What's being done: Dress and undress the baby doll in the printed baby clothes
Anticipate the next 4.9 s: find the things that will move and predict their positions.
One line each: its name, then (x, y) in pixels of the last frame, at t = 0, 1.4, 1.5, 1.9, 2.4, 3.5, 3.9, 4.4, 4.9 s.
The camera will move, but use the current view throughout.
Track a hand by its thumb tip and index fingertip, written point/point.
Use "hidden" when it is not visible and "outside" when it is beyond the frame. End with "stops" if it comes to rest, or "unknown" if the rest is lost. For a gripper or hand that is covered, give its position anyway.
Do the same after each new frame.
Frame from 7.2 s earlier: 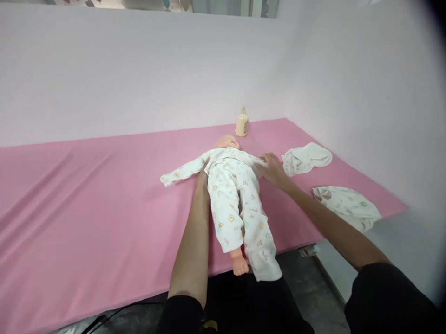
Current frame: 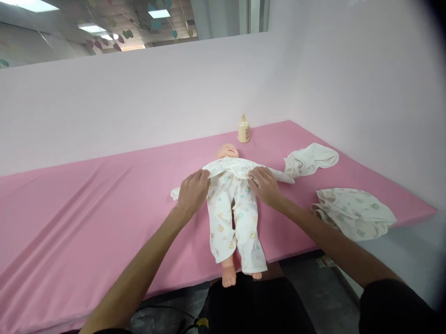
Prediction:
printed baby pants: (234, 218) (234, 218) (232, 234) (232, 233) (231, 231) (227, 232) (228, 232) (230, 238) (230, 245)
printed baby top: (230, 168) (231, 179) stops
left hand: (205, 179)/(207, 181) (206, 265)/(211, 250) (201, 264)/(208, 258) (202, 274)/(203, 266) (200, 258)/(203, 245) (199, 282)/(202, 282) (204, 283)/(205, 284) (203, 298)/(205, 293) (204, 200)/(208, 188)
right hand: (252, 177)/(249, 181) (262, 208)/(263, 208) (262, 210)/(263, 210) (265, 219)/(266, 219) (242, 253)/(240, 248) (212, 279)/(217, 286) (231, 262)/(226, 260) (234, 295)/(222, 291) (240, 197)/(238, 193)

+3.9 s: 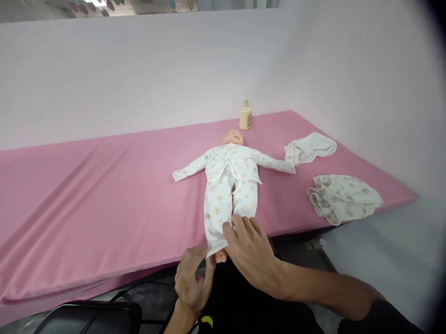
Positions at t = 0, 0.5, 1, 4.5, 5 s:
printed baby pants: (230, 208) (232, 212) (233, 217) stops
left hand: (207, 251)/(209, 252) (205, 265)/(207, 260) (205, 181)/(209, 171) (224, 154)/(222, 148) (226, 148)/(226, 147)
right hand: (232, 234)/(227, 233) (236, 260)/(225, 255) (241, 179)/(239, 175) unknown

